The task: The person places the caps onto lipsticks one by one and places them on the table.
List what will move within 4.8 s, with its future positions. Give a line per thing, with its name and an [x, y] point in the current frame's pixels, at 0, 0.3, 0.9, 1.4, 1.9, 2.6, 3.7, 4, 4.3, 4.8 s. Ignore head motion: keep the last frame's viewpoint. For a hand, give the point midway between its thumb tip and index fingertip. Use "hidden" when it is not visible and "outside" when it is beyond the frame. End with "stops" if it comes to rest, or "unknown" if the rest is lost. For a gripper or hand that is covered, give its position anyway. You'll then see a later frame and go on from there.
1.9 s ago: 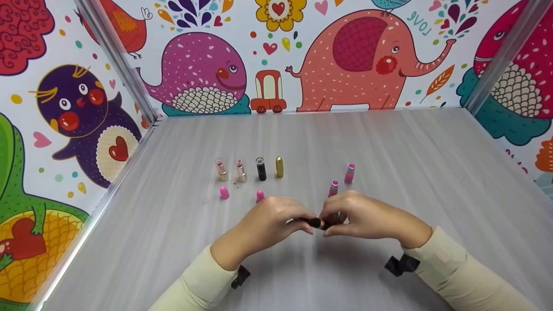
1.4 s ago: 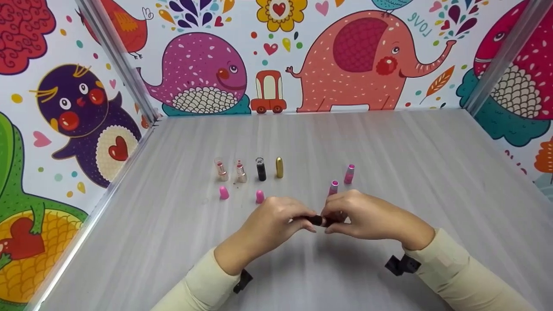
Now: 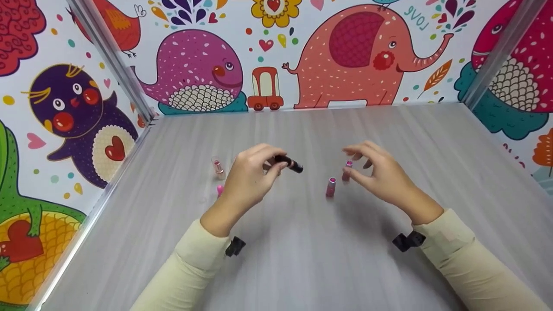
left hand: [287, 164] [291, 153] [297, 153] [298, 157] [299, 159] [298, 164] [291, 154] [250, 160] [235, 160] [229, 171]
right hand: [343, 166] [355, 160] [348, 173] [346, 178] stops

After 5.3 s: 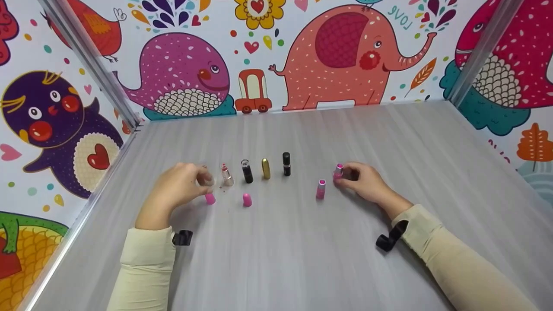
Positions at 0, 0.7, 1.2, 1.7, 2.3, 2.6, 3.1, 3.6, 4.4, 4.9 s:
pink lipstick cap: [210, 198] [212, 197] [211, 198] [212, 198] [212, 199] [212, 198] [213, 199] [213, 199] [209, 188] [209, 183]

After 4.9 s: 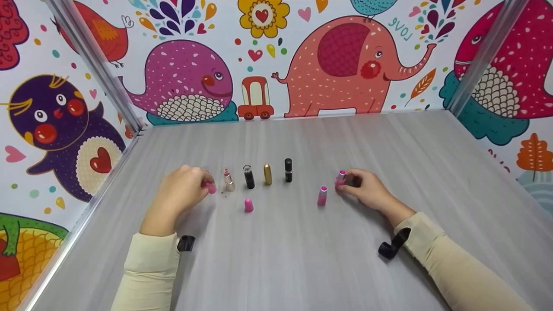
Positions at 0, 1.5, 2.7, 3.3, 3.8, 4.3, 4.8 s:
pink lipstick cap: [211, 187] [226, 172] [248, 168] [254, 170] [255, 170] [256, 172] [262, 174]
pink lipstick tube: [341, 179] [344, 172] [342, 167] [336, 168] [336, 168] [332, 171] [328, 174]
left hand: [210, 191] [228, 175] [250, 171] [255, 174] [255, 175] [256, 175] [262, 178]
right hand: [338, 187] [342, 180] [341, 176] [334, 177] [333, 177] [330, 181] [326, 183]

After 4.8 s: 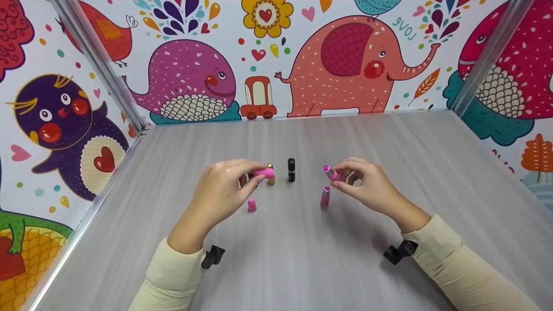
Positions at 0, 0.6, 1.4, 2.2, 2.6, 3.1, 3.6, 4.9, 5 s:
pink lipstick cap: [266, 174] [273, 176] [279, 181] [283, 184] [288, 186] [290, 189] [297, 195] [304, 205] [305, 206]
pink lipstick tube: [332, 174] [328, 177] [323, 185] [322, 187] [319, 190] [314, 195] [314, 200] [314, 207] [315, 207]
left hand: [266, 177] [273, 180] [278, 185] [283, 189] [287, 192] [293, 195] [299, 199] [307, 209] [307, 210]
right hand: [330, 183] [327, 187] [323, 194] [321, 196] [319, 199] [314, 204] [312, 208] [309, 215] [308, 215]

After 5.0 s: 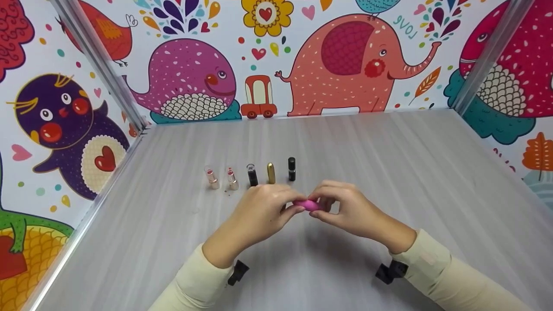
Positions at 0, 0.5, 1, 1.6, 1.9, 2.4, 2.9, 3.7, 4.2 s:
pink lipstick cap: [305, 205] [307, 207] [307, 206] [308, 195] [313, 191] [319, 181] [315, 149] [321, 134] [316, 153]
pink lipstick tube: [315, 206] [317, 208] [317, 207] [316, 200] [319, 195] [325, 186] [316, 155] [320, 144] [315, 162]
left hand: [307, 209] [311, 211] [310, 210] [293, 199] [285, 194] [267, 184] [259, 182] [258, 186] [256, 191]
right hand: [308, 214] [305, 215] [306, 215] [309, 208] [312, 203] [317, 192] [312, 160] [318, 146] [313, 165]

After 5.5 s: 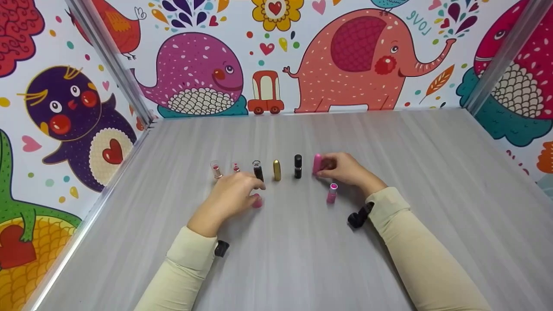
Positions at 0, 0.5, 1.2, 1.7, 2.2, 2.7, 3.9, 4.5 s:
left hand: [261, 196] [261, 203] [265, 208] stops
right hand: [316, 175] [316, 175] [317, 175] [326, 172] [342, 175] [339, 198] [331, 201] [330, 201]

